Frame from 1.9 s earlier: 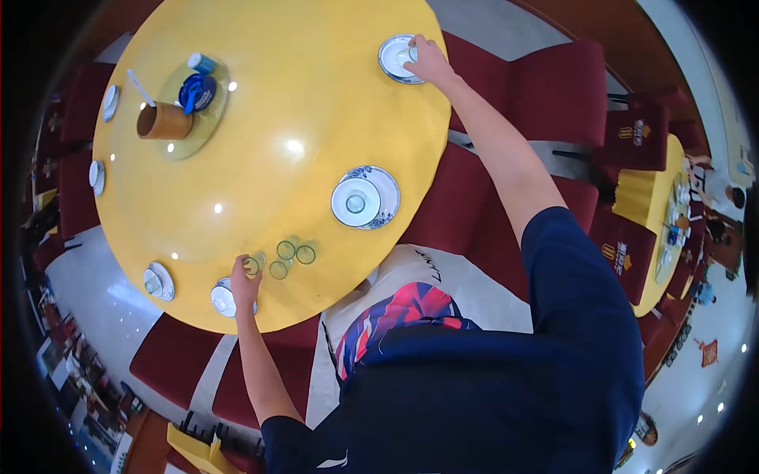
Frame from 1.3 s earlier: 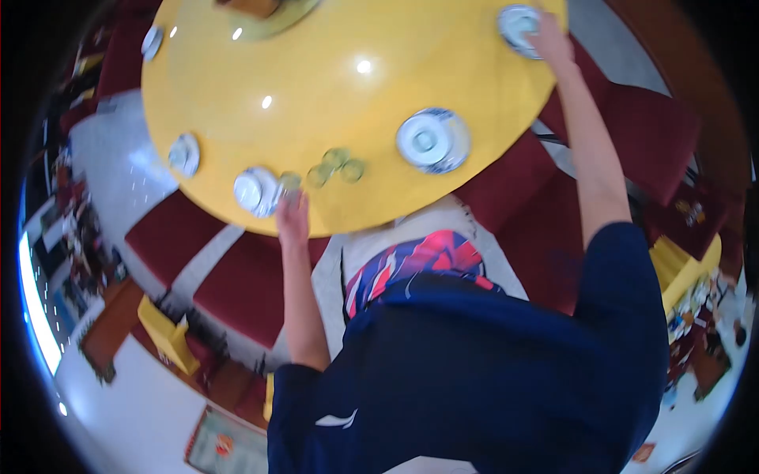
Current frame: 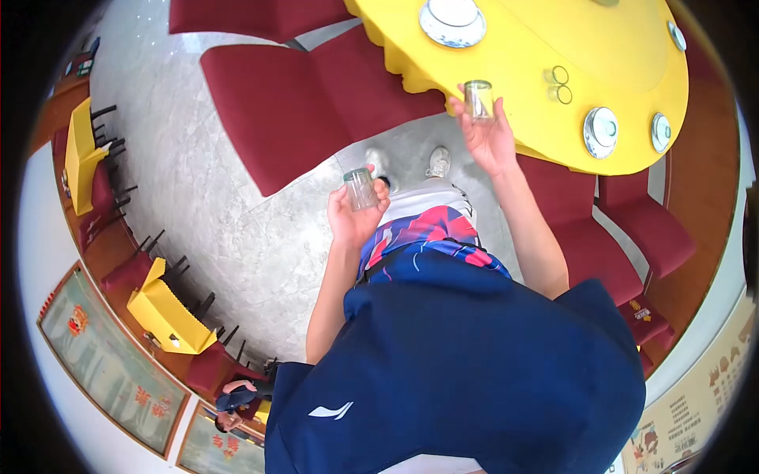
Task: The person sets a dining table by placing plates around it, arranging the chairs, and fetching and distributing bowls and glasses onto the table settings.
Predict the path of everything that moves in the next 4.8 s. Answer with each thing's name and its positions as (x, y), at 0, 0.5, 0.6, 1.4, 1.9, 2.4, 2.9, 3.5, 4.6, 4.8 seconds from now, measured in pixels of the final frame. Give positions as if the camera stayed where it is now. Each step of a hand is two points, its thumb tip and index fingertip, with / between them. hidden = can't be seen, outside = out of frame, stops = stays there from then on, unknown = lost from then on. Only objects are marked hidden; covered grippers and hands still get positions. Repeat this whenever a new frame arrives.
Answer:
clear drinking glass: (361, 188) (201, 250) (190, 253) (97, 128) hidden hidden hidden hidden hidden hidden
clear drinking glass: (479, 101) (230, 168) (202, 175) (96, 84) hidden hidden hidden hidden hidden hidden
left hand: (343, 187)/(370, 165) (186, 259)/(198, 234) (174, 259)/(184, 238) (89, 129)/(94, 118) unknown
right hand: (503, 96)/(462, 88) (222, 170)/(213, 164) (186, 179)/(188, 166) (89, 79)/(92, 86) unknown

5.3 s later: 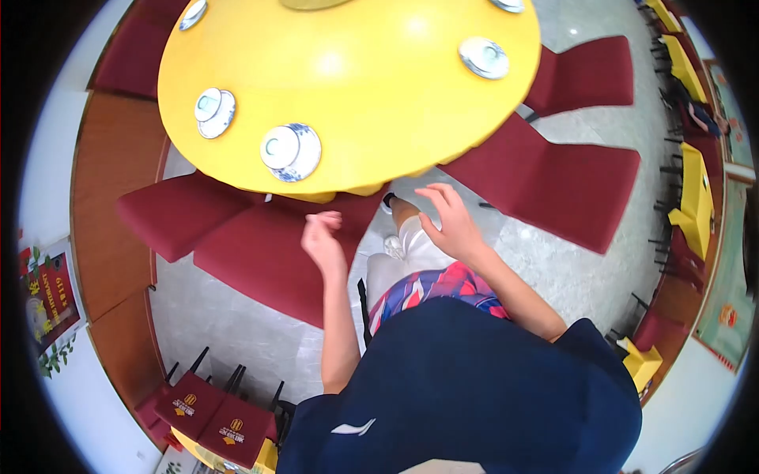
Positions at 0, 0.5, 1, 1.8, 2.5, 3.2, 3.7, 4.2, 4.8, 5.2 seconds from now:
left hand: (311, 217)/(332, 224) (456, 250)/(459, 247) (581, 210)/(573, 206) (634, 111)/(628, 101) (608, 38)/(603, 29) outside outside outside outside unknown
right hand: (424, 220)/(421, 197) (531, 297)/(530, 284) (627, 302)/(625, 298) (671, 158)/(667, 153) (639, 23)/(636, 19) outside outside outside outside unknown

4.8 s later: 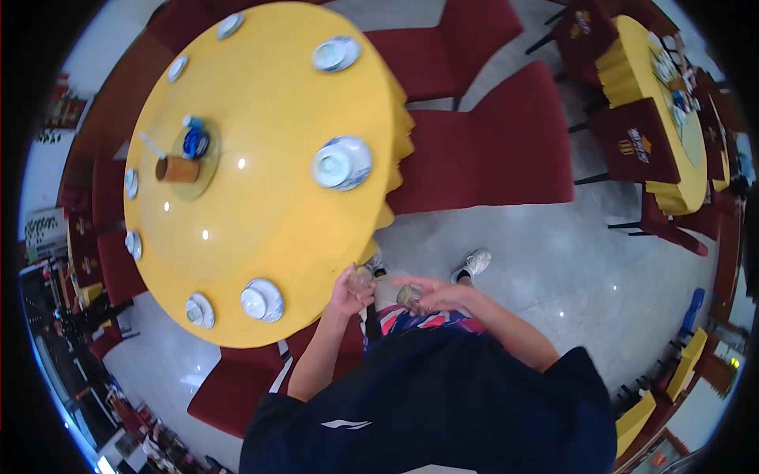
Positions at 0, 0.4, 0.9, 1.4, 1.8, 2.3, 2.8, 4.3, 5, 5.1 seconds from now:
clear drinking glass: (359, 280) (573, 194) (603, 91) (607, 52) outside outside outside outside (174, 70) (174, 71)
clear drinking glass: (409, 296) (601, 263) (655, 174) (623, 68) outside outside outside (225, 28) stops
left hand: (346, 261)/(364, 269) (566, 178)/(585, 189) (596, 77)/(606, 90) (595, 38)/(596, 42) outside outside outside outside (176, 64)/(169, 74) (176, 65)/(168, 74)
right hand: (419, 303)/(395, 284) (620, 260)/(600, 249) (667, 174)/(656, 161) (628, 57)/(617, 57) outside outside outside (224, 18)/(214, 26) outside outside

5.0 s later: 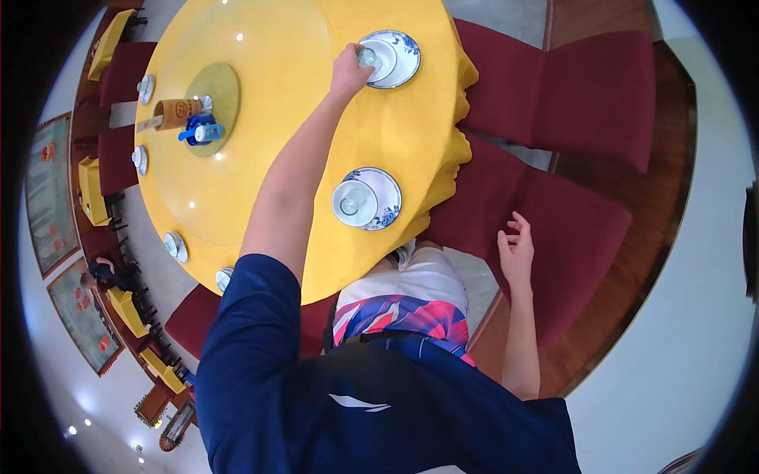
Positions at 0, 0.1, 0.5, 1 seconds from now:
left hand: (374, 67)/(360, 47) (375, 66)/(361, 46) (298, 177)/(314, 182) (363, 386)/(369, 382)
right hand: (500, 233)/(513, 213) (492, 233)/(504, 213) (459, 228)/(465, 227) (391, 336)/(398, 332)

